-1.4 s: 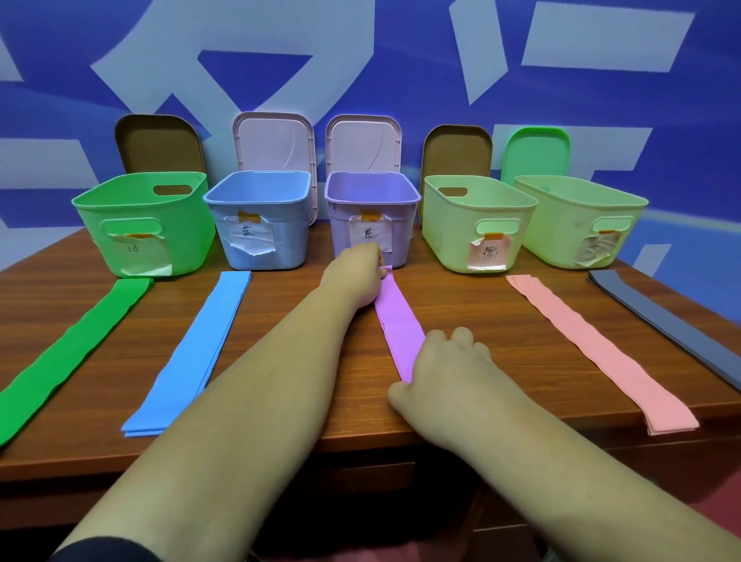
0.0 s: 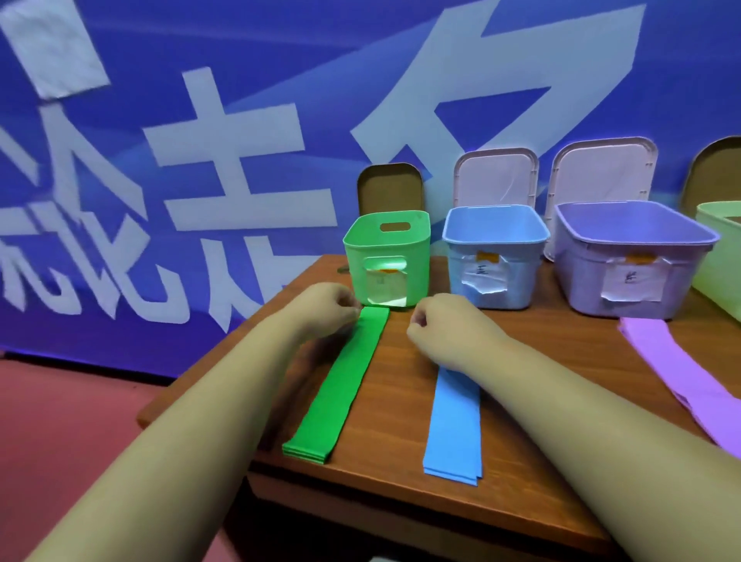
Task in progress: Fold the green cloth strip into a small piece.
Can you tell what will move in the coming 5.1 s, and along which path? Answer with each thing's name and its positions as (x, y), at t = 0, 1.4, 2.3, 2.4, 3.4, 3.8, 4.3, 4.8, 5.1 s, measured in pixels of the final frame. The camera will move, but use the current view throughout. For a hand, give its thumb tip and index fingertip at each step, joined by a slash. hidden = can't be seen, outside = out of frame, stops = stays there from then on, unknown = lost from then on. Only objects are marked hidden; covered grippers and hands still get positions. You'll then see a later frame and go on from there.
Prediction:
green cloth strip: (345, 377) (342, 385) (342, 385) (341, 385) (349, 361) (346, 367) (347, 369) (349, 369) (359, 353)
left hand: (357, 311)/(355, 316) (365, 316)/(367, 312) (361, 319)/(364, 305) (363, 316)/(363, 301) (360, 318)/(363, 311) (351, 322)/(361, 313) (351, 328)/(365, 315) (357, 334)/(369, 312) (356, 335)/(372, 313)
right hand: (417, 328)/(417, 340) (397, 318)/(401, 327) (393, 320)/(401, 323) (385, 319)/(396, 312) (366, 310)/(365, 307) (356, 346)/(355, 339) (360, 322)/(364, 330) (372, 329)/(377, 321) (377, 308)/(383, 300)

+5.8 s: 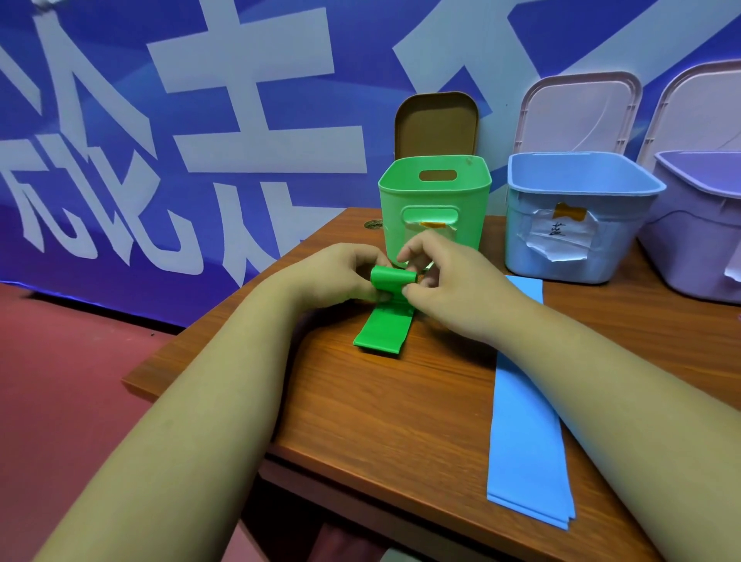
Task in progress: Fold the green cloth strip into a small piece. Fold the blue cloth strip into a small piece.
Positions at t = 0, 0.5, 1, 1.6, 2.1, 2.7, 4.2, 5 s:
green cloth strip: (388, 313) (376, 322) (374, 321) (395, 294) (426, 278) stops
blue cloth strip: (524, 415) (524, 415) (524, 415) (524, 415) (524, 415) (524, 384) (547, 349) (544, 366)
left hand: (385, 298)/(394, 281) (358, 293)/(390, 287) (384, 294)/(397, 286) (392, 267)/(394, 257) (503, 252)/(514, 255) (502, 275)/(503, 275) (493, 289)/(504, 274) (493, 287)/(501, 282)
right hand: (408, 288)/(400, 263) (384, 338)/(385, 317) (389, 324)/(385, 323) (413, 282)/(408, 290) (552, 284)/(542, 293) (551, 294)/(537, 297) (550, 272)/(535, 265) (543, 316)/(521, 328)

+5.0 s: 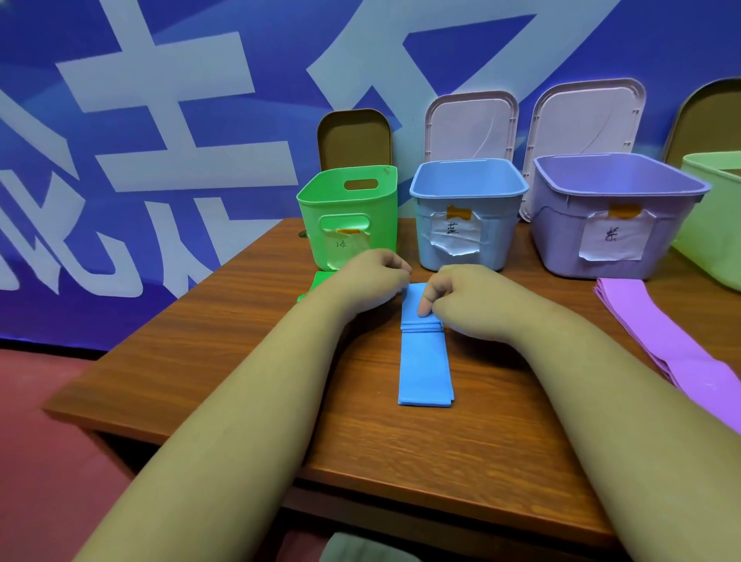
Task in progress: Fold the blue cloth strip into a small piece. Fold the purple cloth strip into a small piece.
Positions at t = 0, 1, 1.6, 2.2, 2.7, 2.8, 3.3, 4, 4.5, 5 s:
blue cloth strip: (424, 343) (425, 343) (424, 342) (428, 305) (419, 304) (416, 307) (409, 307) (423, 290) stops
left hand: (402, 282)/(410, 277) (408, 308)/(412, 280) (410, 307)/(413, 278) (409, 305)/(418, 286) (405, 287)/(409, 278) (396, 289)/(408, 279) (402, 279)/(411, 280) (420, 279)/(427, 266) (417, 265)/(422, 259) (599, 280)/(596, 292)
right hand: (437, 303)/(420, 315) (429, 294)/(427, 291) (431, 295)/(427, 288) (448, 258)/(442, 246) (435, 287)/(424, 279) (433, 296)/(422, 288) (413, 324)/(421, 311) (431, 306)/(433, 298) (454, 282)/(462, 288) (678, 278)/(683, 292)

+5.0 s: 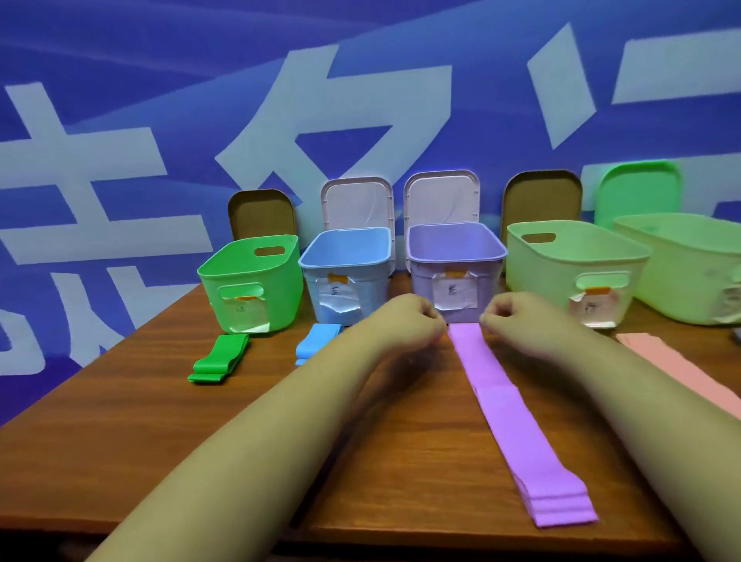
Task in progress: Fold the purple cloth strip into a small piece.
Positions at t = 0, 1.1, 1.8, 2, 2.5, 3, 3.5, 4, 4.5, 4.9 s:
purple cloth strip: (507, 415) (511, 424) (505, 415) (500, 405) (490, 388) (491, 390) (490, 389) (489, 389) (486, 377) (480, 358)
left hand: (433, 328)/(435, 337) (457, 334)/(462, 317) (476, 350)/(471, 340) (469, 358)/(465, 346) (452, 340)/(455, 328) (444, 338)/(458, 331) (464, 354)/(460, 334) (466, 356)/(451, 324) (471, 347)/(460, 343) (463, 345)/(467, 317)
right hand: (487, 322)/(491, 332) (485, 336)/(474, 325) (488, 324)/(478, 318) (488, 317)/(479, 309) (487, 341)/(478, 333) (490, 367)/(476, 358) (480, 341)/(477, 358) (478, 342)/(470, 339) (483, 330)/(475, 319) (487, 316)/(481, 301)

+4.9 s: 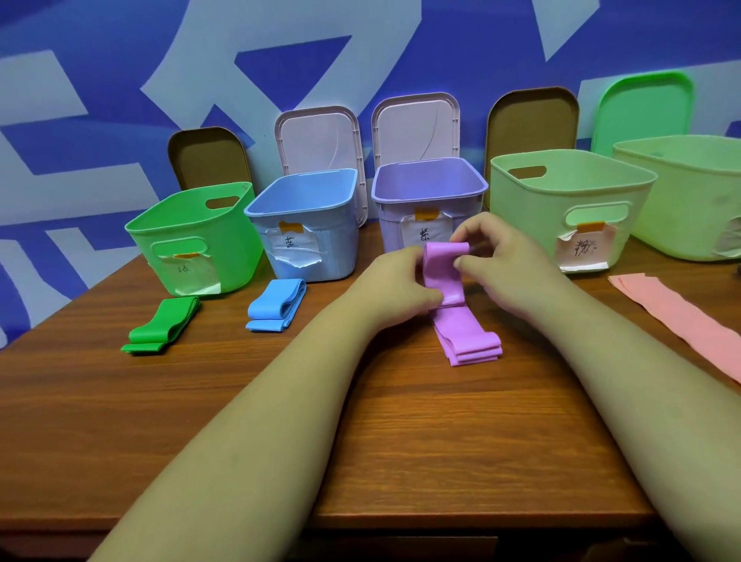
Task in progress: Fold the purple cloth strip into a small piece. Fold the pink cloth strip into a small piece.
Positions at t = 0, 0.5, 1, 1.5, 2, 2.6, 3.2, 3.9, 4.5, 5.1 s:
purple cloth strip: (454, 311) (455, 311) (450, 316) (448, 312) (438, 301) stops
pink cloth strip: (683, 319) (683, 319) (683, 319) (683, 319) (683, 319) (683, 319) (683, 319) outside outside outside
left hand: (435, 297)/(441, 265) (433, 292)/(429, 275) (417, 304)/(432, 288) (430, 279)/(430, 278) (411, 262)/(413, 268) (419, 238)/(431, 240) (630, 274)/(620, 275) (625, 282)/(606, 285) (624, 283)/(608, 286) (662, 288)/(632, 301)
right hand: (462, 262)/(455, 245) (474, 289)/(447, 274) (474, 320)/(451, 312) (456, 337)/(448, 311) (446, 325)/(443, 296) (477, 274)/(471, 264) (699, 291)/(689, 294) (674, 293)/(661, 281) (648, 278)/(630, 274) (654, 250)/(651, 246)

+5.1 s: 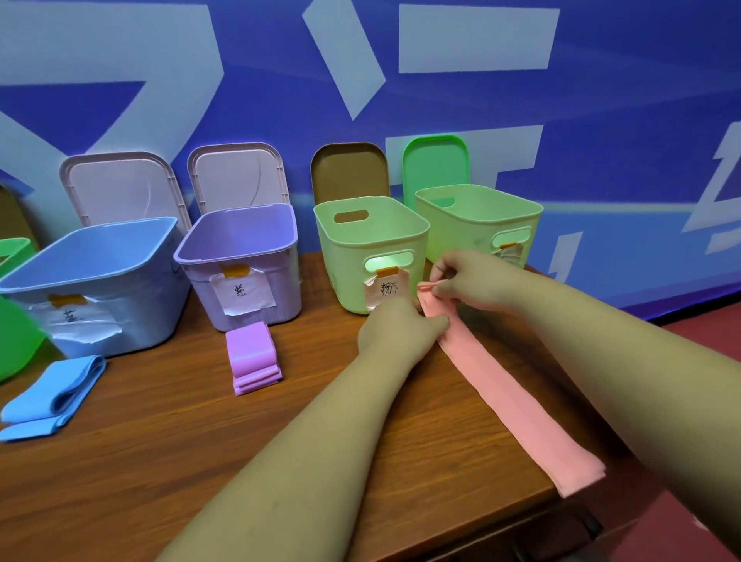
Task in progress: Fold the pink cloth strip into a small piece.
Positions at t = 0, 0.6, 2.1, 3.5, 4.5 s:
pink cloth strip: (501, 388) (489, 387) (486, 387) (479, 375) (482, 378)
left hand: (442, 319)/(425, 331) (422, 323)/(429, 316) (409, 321)/(426, 315) (434, 347)/(447, 336) (455, 343)/(455, 338)
right hand: (434, 287)/(431, 284) (460, 323)/(458, 318) (448, 335)/(438, 332) (491, 355)/(474, 342) (471, 393)/(482, 375)

